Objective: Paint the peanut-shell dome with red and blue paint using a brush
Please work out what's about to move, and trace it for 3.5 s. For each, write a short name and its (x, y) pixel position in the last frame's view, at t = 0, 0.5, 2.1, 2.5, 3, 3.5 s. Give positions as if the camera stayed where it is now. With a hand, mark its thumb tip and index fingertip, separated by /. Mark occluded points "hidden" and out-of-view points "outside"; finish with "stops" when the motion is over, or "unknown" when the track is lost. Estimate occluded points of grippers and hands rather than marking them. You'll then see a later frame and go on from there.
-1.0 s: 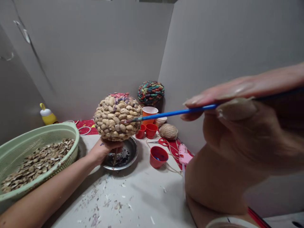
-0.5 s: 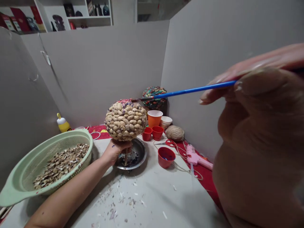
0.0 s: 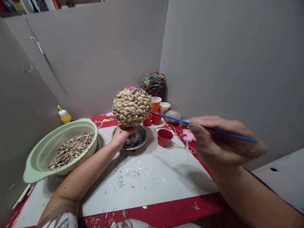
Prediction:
blue paintbrush: (199, 113) (203, 121) (222, 122) (205, 120) (207, 120) (208, 122)
peanut-shell dome: (132, 106) (128, 99) (129, 129) stops
left hand: (140, 130)/(134, 128) (139, 126)/(134, 125) (126, 152)/(115, 152) (129, 119)/(126, 113) (131, 96)/(134, 92) (128, 104)/(134, 100)

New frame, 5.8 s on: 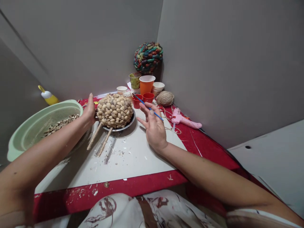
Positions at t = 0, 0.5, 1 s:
blue paintbrush: (148, 107) (145, 109) (145, 113)

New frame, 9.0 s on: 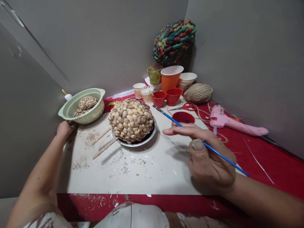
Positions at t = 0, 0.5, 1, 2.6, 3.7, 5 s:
blue paintbrush: (201, 141) (204, 138) (206, 135) (188, 173) (217, 90) (207, 97)
left hand: (76, 124)/(74, 122) (78, 131)/(79, 130) (99, 150)/(105, 144) unknown

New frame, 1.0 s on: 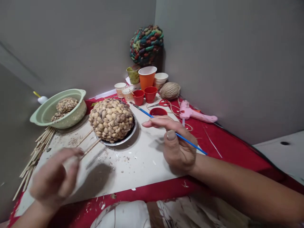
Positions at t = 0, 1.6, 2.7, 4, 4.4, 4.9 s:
blue paintbrush: (168, 128) (155, 163) (178, 89) (173, 95) (169, 102) (179, 92)
right hand: (167, 134)/(152, 121) (151, 177)/(131, 164) (174, 86)/(172, 94) (169, 90)/(170, 96) (163, 101)/(164, 105) (174, 88)/(174, 92)

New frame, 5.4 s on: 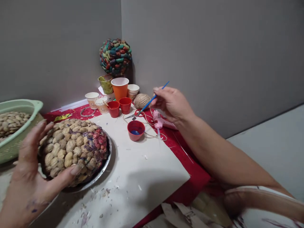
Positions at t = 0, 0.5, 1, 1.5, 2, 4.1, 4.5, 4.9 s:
blue paintbrush: (152, 100) (124, 103) (123, 104) (123, 107) (124, 105) (134, 98) stops
peanut-shell dome: (73, 152) (74, 153) (76, 150) (77, 149) stops
left hand: (79, 165)/(47, 121) (81, 168)/(41, 127) (76, 168)/(41, 127) (77, 171)/(41, 127) (76, 170)/(42, 126) (80, 171)/(49, 127) stops
right hand: (151, 89)/(155, 95) (121, 91)/(126, 100) (124, 94)/(125, 102) (121, 99)/(124, 105) (124, 95)/(125, 102) (123, 98)/(126, 99) (124, 97)/(126, 99) (123, 103)/(125, 105)

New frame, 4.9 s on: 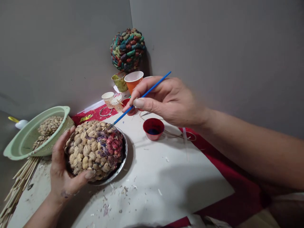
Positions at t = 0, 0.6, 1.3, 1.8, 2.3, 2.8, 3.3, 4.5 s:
blue paintbrush: (140, 100) (139, 102) (172, 84) (146, 114) (155, 105) (131, 107) (124, 121) (122, 124)
right hand: (126, 107)/(131, 108) (129, 107)/(128, 111) (158, 95)/(165, 94) (146, 119)/(148, 119) (150, 106)/(154, 99) (127, 94)/(139, 95) (120, 115)/(128, 116) (115, 123)/(124, 125)

